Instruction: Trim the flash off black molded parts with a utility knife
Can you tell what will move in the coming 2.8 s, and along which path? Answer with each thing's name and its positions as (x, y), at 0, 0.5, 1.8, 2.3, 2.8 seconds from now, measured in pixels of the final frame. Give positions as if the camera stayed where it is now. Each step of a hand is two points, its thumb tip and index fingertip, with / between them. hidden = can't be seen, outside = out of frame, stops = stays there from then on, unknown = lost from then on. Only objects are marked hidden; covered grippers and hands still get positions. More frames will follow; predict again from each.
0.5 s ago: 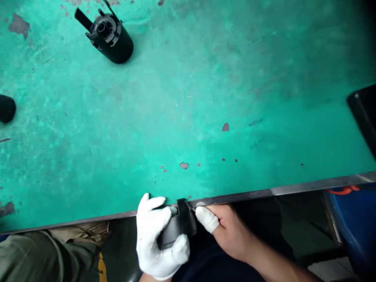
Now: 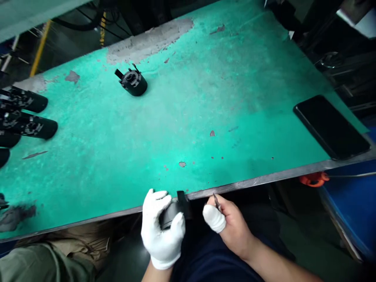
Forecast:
utility knife with white handle: (217, 204) (192, 216) (182, 203) stops
round black molded part with prongs: (176, 211) (171, 247) (164, 211) stops
left hand: (178, 211)/(170, 201) outside/(130, 235) (177, 207)/(169, 207) (178, 207)/(170, 209) (179, 209)/(170, 213)
right hand: (201, 211)/(205, 218) (178, 239)/(168, 236) (186, 206)/(183, 221) (187, 205)/(186, 222) (187, 204)/(189, 223)

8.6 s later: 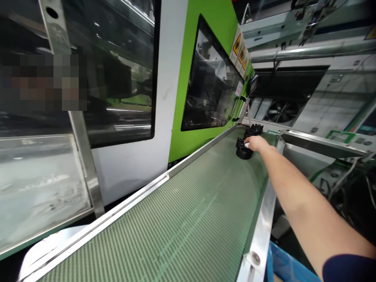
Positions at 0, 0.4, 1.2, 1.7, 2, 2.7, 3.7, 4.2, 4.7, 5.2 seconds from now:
round black molded part with prongs: (244, 152) (228, 175) hidden hidden hidden hidden hidden hidden hidden hidden
round black molded part with prongs: (242, 143) (226, 153) hidden hidden hidden hidden hidden hidden hidden hidden
right hand: (242, 144)/(244, 142) (238, 162)/(230, 156) unknown

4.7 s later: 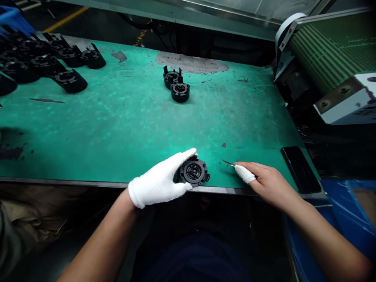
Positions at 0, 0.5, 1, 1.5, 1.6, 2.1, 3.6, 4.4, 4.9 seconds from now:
utility knife with white handle: (234, 165) (228, 165) (215, 146) (209, 157) (198, 163) (196, 149) (207, 181) (223, 176) (222, 173)
round black molded part with prongs: (193, 172) (179, 171) (179, 169) (157, 168) (155, 167) (158, 167) (190, 177) (191, 177) (188, 179)
left hand: (187, 185)/(194, 151) (160, 163)/(161, 146) (192, 179)/(173, 151) (157, 167)/(147, 139) (167, 181)/(149, 142) (170, 176)/(155, 147) (208, 194)/(191, 159) (208, 193)/(191, 159) unknown
right hand: (245, 173)/(234, 166) (239, 173)/(227, 166) (228, 152)/(219, 146) (216, 163)/(207, 159) (208, 168)/(197, 162) (217, 152)/(210, 147) (222, 191)/(210, 180) (228, 191)/(220, 177) unknown

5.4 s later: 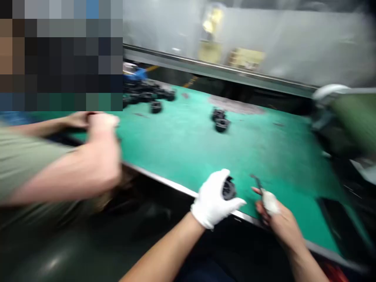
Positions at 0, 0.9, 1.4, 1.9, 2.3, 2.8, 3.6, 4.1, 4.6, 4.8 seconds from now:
utility knife with white handle: (261, 190) (246, 188) (244, 190) (242, 193) (249, 186) (250, 195) (250, 191) (253, 192) (253, 191) (257, 187)
round black molded part with prongs: (227, 189) (237, 185) (237, 188) (233, 187) (236, 187) (239, 185) stops
left hand: (254, 207)/(236, 176) (250, 200)/(236, 168) (252, 204)/(236, 172) (248, 202)/(228, 170) (249, 199)/(231, 167) (252, 202)/(241, 171) (255, 204)/(244, 173) (255, 204)/(245, 173) (255, 204)/(244, 173) (255, 205)/(242, 171)
right hand: (249, 202)/(238, 192) (261, 197)/(248, 187) unknown

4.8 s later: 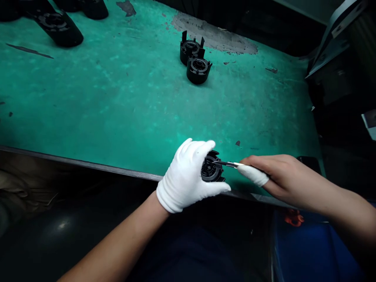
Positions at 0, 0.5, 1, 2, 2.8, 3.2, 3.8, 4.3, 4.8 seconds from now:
utility knife with white handle: (234, 164) (242, 162) (230, 160) (233, 158) (230, 170) (226, 172) (225, 147) (225, 170) (228, 177)
left hand: (231, 192)/(215, 148) (222, 181)/(207, 144) (221, 180)/(212, 148) (225, 187)/(197, 140) (223, 183)/(208, 143) (224, 183)/(207, 144) (218, 204)/(200, 169) (215, 179)/(205, 141) (221, 184)/(203, 151)
right hand: (247, 174)/(239, 173) (252, 170)/(239, 163) (249, 165)/(231, 158) (240, 166)/(229, 160) (245, 184)/(228, 175) (242, 187)/(228, 174) (225, 160)/(215, 153) (243, 187)/(227, 166) (241, 195)/(227, 176)

